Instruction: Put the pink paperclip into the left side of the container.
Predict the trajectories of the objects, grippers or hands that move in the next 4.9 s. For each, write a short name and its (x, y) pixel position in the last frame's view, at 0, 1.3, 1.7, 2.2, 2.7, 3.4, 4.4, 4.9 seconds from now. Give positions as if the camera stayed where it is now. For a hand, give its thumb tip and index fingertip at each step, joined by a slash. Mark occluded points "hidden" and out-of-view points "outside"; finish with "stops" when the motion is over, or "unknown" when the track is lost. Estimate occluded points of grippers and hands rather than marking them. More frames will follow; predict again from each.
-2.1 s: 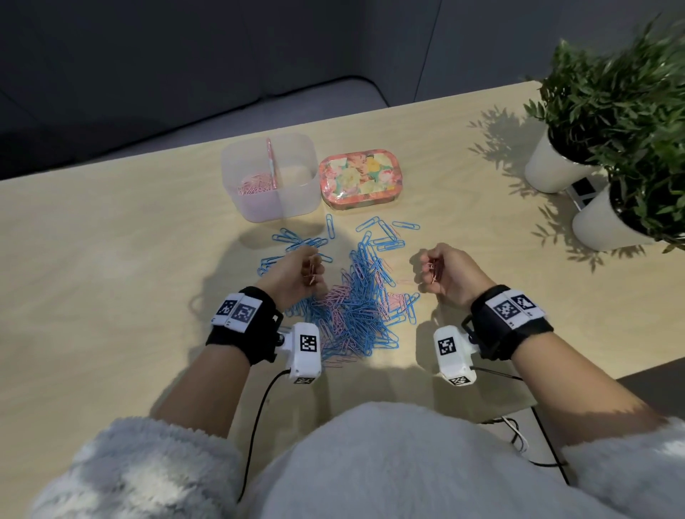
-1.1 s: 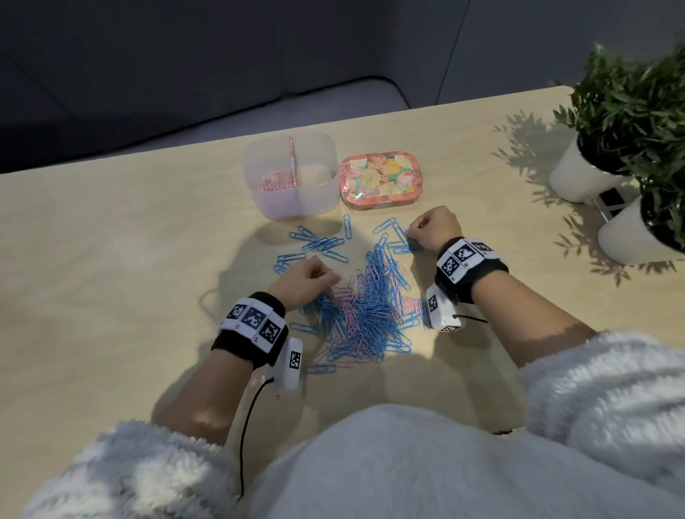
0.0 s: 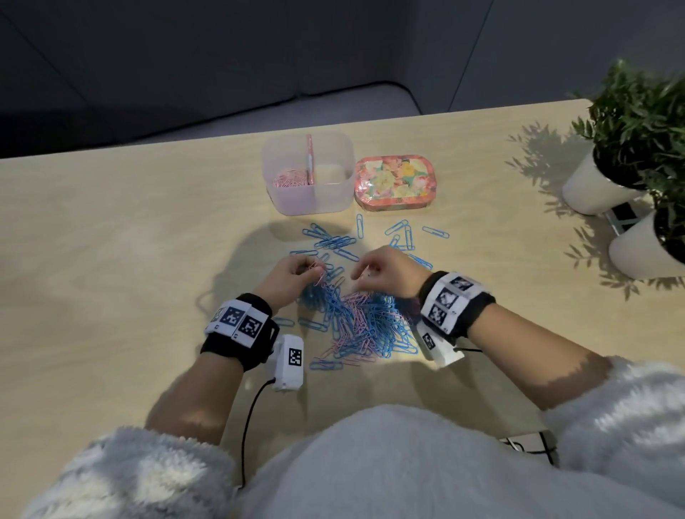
left hand: (322, 267)/(327, 271) (271, 253)/(284, 250) (319, 277)/(321, 275) (314, 286)/(317, 279) (315, 283)/(317, 277) (292, 258)/(293, 268) (384, 273)/(385, 267) (359, 247)/(369, 249)
right hand: (352, 286)/(355, 280) (301, 150)/(295, 144) (297, 148)/(290, 148) (339, 287)/(332, 289) (327, 288)/(330, 286) (353, 288)/(363, 282) (410, 266)/(405, 268) (417, 276)/(424, 278)

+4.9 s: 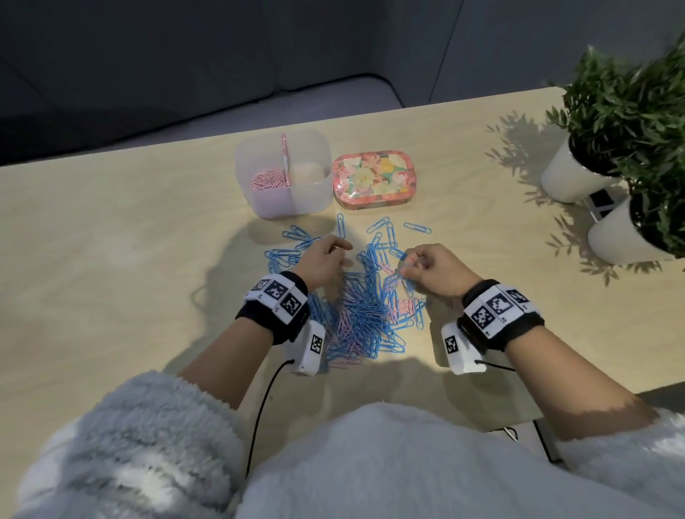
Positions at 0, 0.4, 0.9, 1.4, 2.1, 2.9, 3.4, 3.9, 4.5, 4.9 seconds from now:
blue paperclip: hidden hidden hidden hidden hidden hidden (448, 276) (448, 276) (444, 272) (484, 265)
left hand: (340, 248)/(351, 249) (370, 247)/(369, 254) (378, 259)/(386, 257) (364, 241)/(367, 242) (368, 243)/(362, 258) (355, 236)/(362, 241) (374, 259)/(366, 259) (367, 263)/(358, 259) (308, 183)/(309, 188) (265, 161)/(267, 167)
right hand: (400, 273)/(407, 275) (432, 269)/(436, 278) (406, 297)/(410, 295) (427, 264)/(417, 267) (422, 261)/(415, 257) (406, 277)/(420, 281) (485, 253)/(492, 268) (441, 314)/(451, 315) (451, 277)/(454, 281) (489, 270)/(490, 269)

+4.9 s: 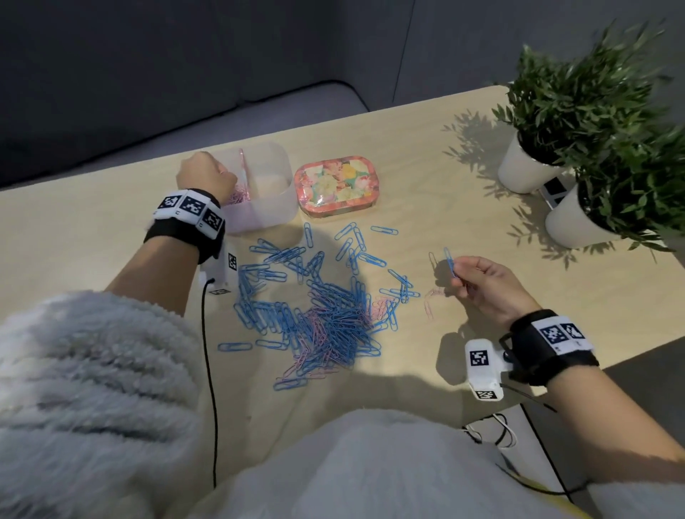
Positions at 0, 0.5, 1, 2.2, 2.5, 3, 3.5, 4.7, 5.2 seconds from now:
blue paperclip: (449, 261) (440, 266) (439, 273) (410, 254) stops
bunch of pink paperclips: (431, 299) (431, 299) hidden (434, 293) (432, 297) (421, 290) hidden (387, 301) hidden
left hand: (224, 178)/(227, 182) (337, 240)/(343, 242) (417, 309)/(407, 320) (404, 298)/(398, 287) (384, 333)/(385, 318) (331, 267)/(344, 268) (341, 294)/(329, 296) (372, 303)/(369, 291) (338, 323)/(344, 310)
right hand: (455, 266)/(455, 265) (447, 261)/(450, 270) (449, 274)/(450, 276) (440, 289)/(443, 283) (436, 298)/(440, 300) (410, 273)/(412, 281) (380, 297)/(387, 294) (394, 306)/(397, 309) (305, 184)/(312, 190)

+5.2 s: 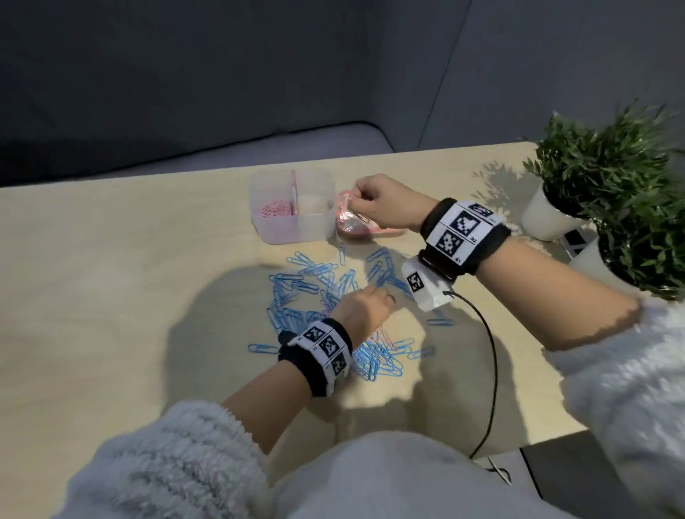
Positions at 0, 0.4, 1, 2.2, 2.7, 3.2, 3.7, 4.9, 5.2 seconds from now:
left hand: (361, 338)/(369, 326) (266, 267)/(262, 269) (275, 208)/(284, 213) (304, 316)/(305, 315) (323, 325)/(317, 320) (299, 296)/(300, 303) (296, 302)/(297, 308) (298, 327)/(289, 320) (299, 314)/(292, 317)
right hand: (352, 205)/(359, 210) (275, 196)/(269, 202) (364, 219)/(346, 221) (323, 306)/(325, 306) (349, 293)/(344, 288) (356, 288)/(356, 296) (346, 308)/(348, 313) (349, 301)/(348, 306) (381, 302)/(378, 307)

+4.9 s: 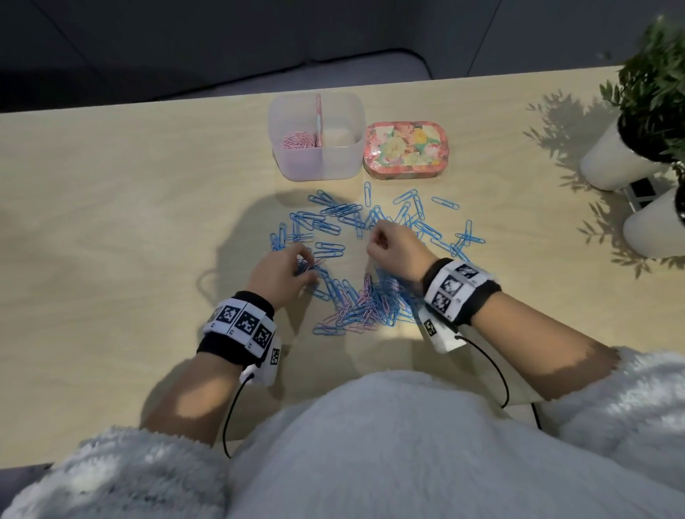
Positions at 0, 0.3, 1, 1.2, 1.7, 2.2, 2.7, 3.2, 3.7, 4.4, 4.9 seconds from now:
left hand: (318, 268)/(309, 261) (320, 256)/(313, 258) (294, 246)/(292, 254) (282, 248)/(288, 248) (341, 294)/(333, 292) (339, 290)/(342, 284) (333, 281)/(334, 282) (312, 264)/(308, 274) (325, 284)/(314, 294) (295, 271)/(291, 274) (296, 131)/(292, 134)
right hand: (372, 246)/(371, 250) (407, 248)/(403, 253) (409, 284)/(417, 288) (403, 291)/(411, 290) (424, 268)/(437, 274) (399, 282)/(408, 284) (367, 276)/(375, 281) (370, 253)/(377, 260) (344, 297)/(357, 295) (331, 314)/(328, 311) (347, 293)/(348, 290)

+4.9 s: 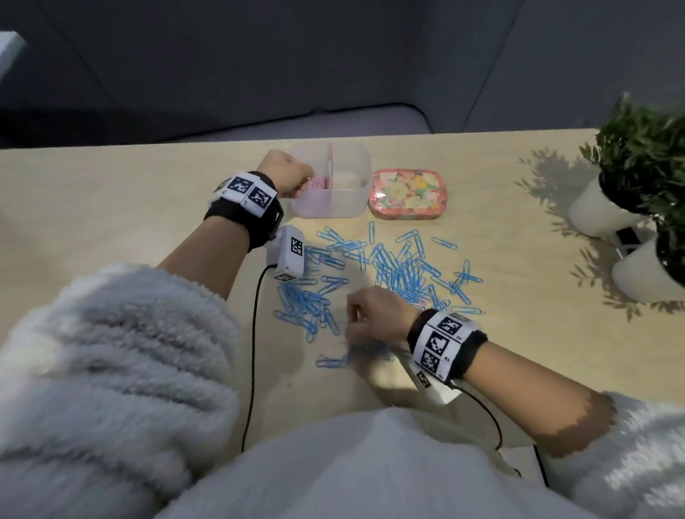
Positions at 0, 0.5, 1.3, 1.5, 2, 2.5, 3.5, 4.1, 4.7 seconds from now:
left hand: (310, 174)/(307, 177) (287, 174)/(297, 172) (326, 365)/(323, 352) (328, 361)/(325, 352) (324, 352)/(321, 347) (346, 355)/(345, 348) (358, 334)/(358, 335) (334, 318)/(336, 311) (352, 329)/(352, 327)
right hand: (350, 325)/(351, 322) (323, 173)/(325, 170) (366, 276)/(355, 280) (358, 358)/(353, 350) (355, 344)/(351, 336) (379, 332)/(374, 332) (390, 346)/(388, 338) (423, 331)/(418, 318) (404, 330)/(406, 330)

